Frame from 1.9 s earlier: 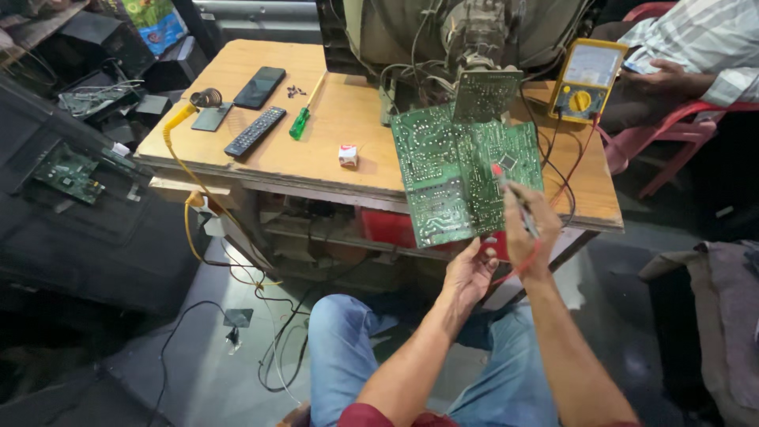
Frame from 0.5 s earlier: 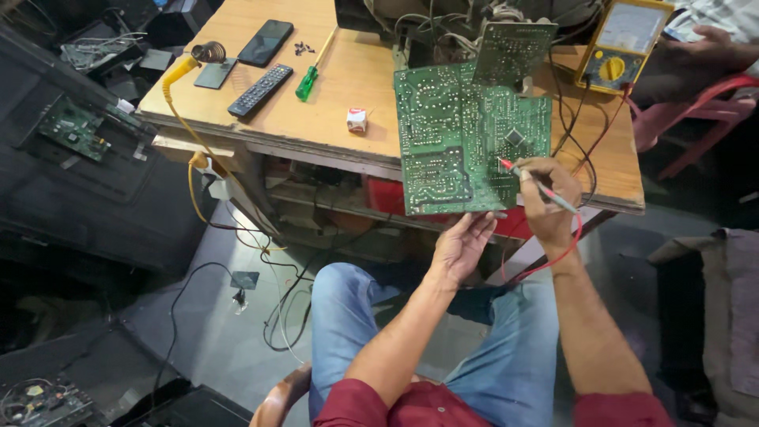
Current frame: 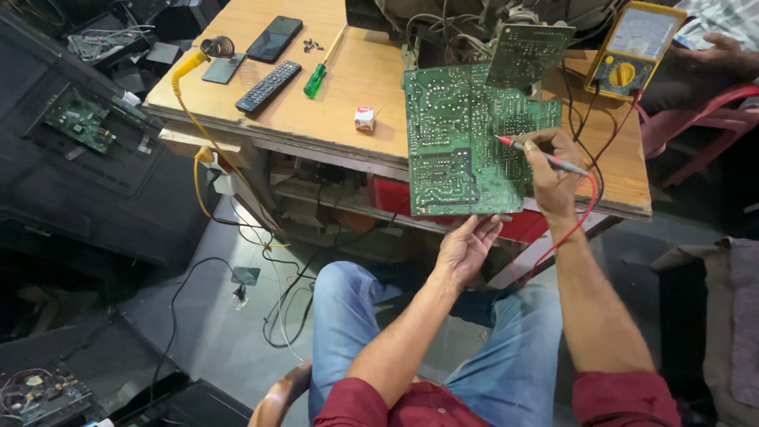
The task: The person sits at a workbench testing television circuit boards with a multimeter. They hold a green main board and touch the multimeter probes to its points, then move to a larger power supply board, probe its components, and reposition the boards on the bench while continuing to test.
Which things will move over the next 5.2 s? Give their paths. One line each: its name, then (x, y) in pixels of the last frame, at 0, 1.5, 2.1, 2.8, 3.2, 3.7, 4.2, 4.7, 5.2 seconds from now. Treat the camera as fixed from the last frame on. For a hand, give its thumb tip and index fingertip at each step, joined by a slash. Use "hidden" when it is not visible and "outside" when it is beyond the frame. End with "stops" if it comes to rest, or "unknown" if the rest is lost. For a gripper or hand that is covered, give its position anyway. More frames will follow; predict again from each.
red and grey multimeter probe: (542, 155) (526, 163) (529, 162) (524, 159) (510, 153) (487, 145) (485, 146) (478, 140) (480, 141)
right hand: (530, 145)/(526, 142) (509, 158)/(509, 153) (511, 157)/(511, 152) (508, 153)/(507, 149) (492, 149)/(495, 142) (471, 145)/(473, 132) (469, 142)/(469, 134) (462, 138)/(464, 126) (469, 136)/(467, 128)

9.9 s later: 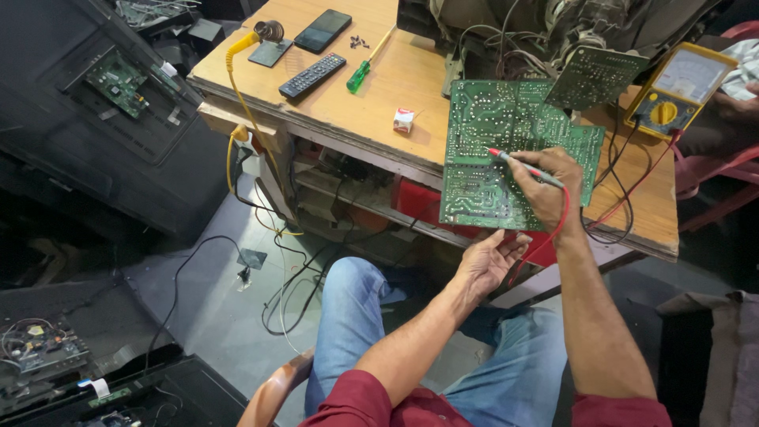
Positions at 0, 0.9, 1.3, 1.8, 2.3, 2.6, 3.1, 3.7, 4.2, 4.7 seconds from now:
left hand: (501, 229)/(510, 228) (503, 224)/(514, 223) (505, 223)/(514, 222) (504, 221)/(515, 221) (504, 222)/(509, 219) (504, 223)/(507, 216) (505, 224)/(510, 222) (504, 218)/(510, 217) stops

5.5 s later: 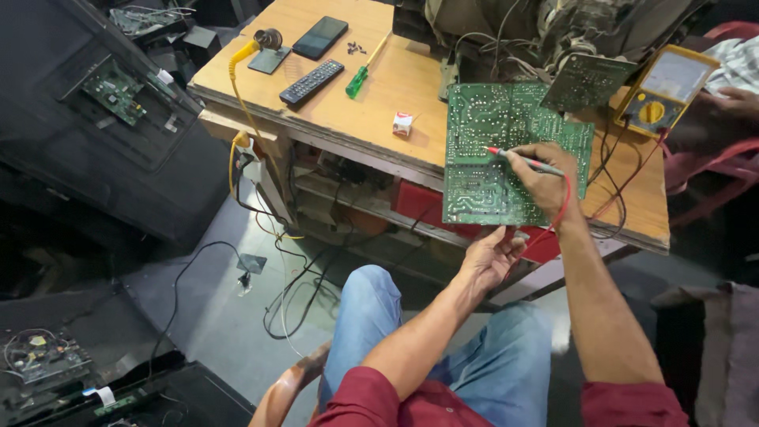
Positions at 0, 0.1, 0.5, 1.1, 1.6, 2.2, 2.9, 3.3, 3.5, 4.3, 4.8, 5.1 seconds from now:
left hand: (505, 222)/(511, 220) (503, 222)/(510, 221) (502, 223)/(507, 219) (501, 223)/(507, 221) (501, 221)/(506, 219) (499, 220)/(504, 220) (405, 187)/(412, 185) (427, 111)/(437, 100) (436, 94)/(450, 84) (441, 98)/(452, 88) (440, 99)/(452, 98) (440, 99)/(453, 98)

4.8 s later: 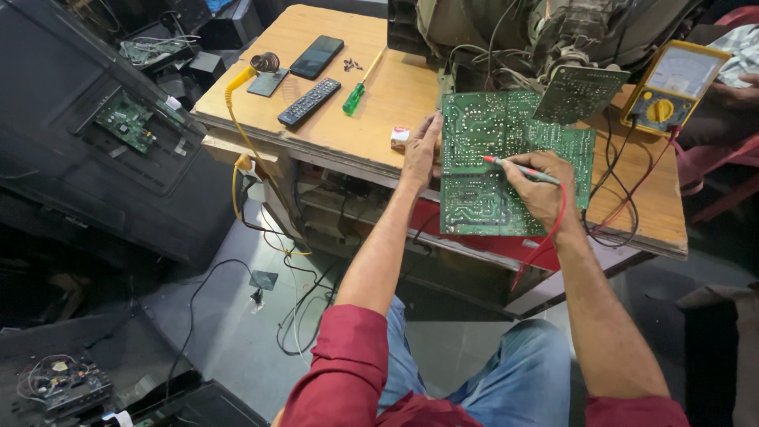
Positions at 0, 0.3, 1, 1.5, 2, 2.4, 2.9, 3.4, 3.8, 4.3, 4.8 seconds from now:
large green TV circuit board: (509, 164) (509, 165) (509, 165) (509, 164) (512, 166) (518, 166) (518, 169) (511, 202) (509, 226) (525, 195) (521, 211)
red and grey multimeter probe: (522, 170) (522, 169) (521, 171) (521, 170) (624, 182) (626, 199) (625, 192) (616, 227) (605, 251) (622, 192) (595, 161)
left hand: (439, 112)/(452, 110) (439, 113)/(452, 111) (437, 113)/(450, 104) (438, 114)/(450, 106) (441, 116)/(450, 109) (451, 112)/(451, 98) (459, 108)/(458, 97) (450, 154)/(448, 141) (439, 210)/(440, 196) (449, 234)/(467, 223) (494, 290)/(510, 284)
right hand: (505, 166)/(509, 159) (506, 166)/(508, 159) (504, 167)/(507, 160) (504, 167)/(507, 160) (616, 168)/(618, 161) (605, 182)/(604, 177) (596, 186)/(596, 182) (591, 228)/(594, 220) (590, 260)/(596, 255) (612, 208)/(617, 193) (592, 189)/(589, 172)

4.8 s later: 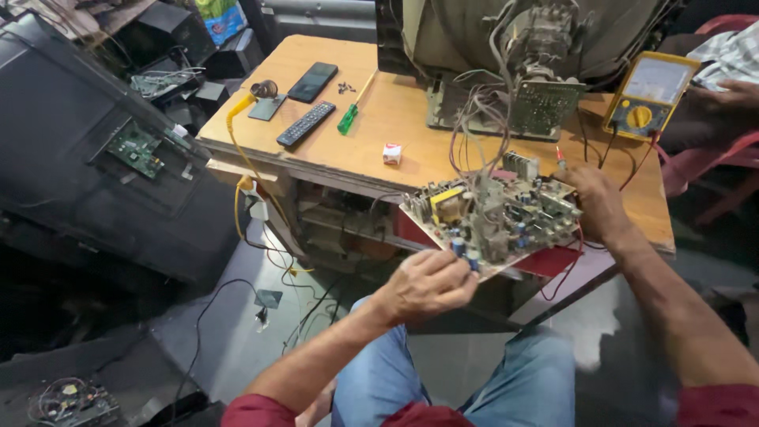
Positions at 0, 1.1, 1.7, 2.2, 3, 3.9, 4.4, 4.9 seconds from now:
large green TV circuit board: (496, 216) (499, 219) (499, 215) (502, 216) (451, 197) stops
red and grey multimeter probe: (563, 167) (608, 216) (610, 209) (610, 205) (544, 173) (534, 160) (537, 170) (539, 170)
left hand: (463, 287)/(474, 279) (498, 300)/(514, 285) (394, 212)/(395, 217) (401, 213)/(404, 231) (371, 224)/(368, 213) (392, 257)/(386, 243) (394, 261)/(384, 238) (395, 264)/(383, 242)
right hand: (562, 194)/(558, 178) (583, 204)/(583, 197) (585, 197)/(587, 188) (586, 196)/(585, 188) (522, 165)/(515, 162) (512, 157)/(510, 155) (518, 162)/(515, 160) (521, 169)/(523, 152)

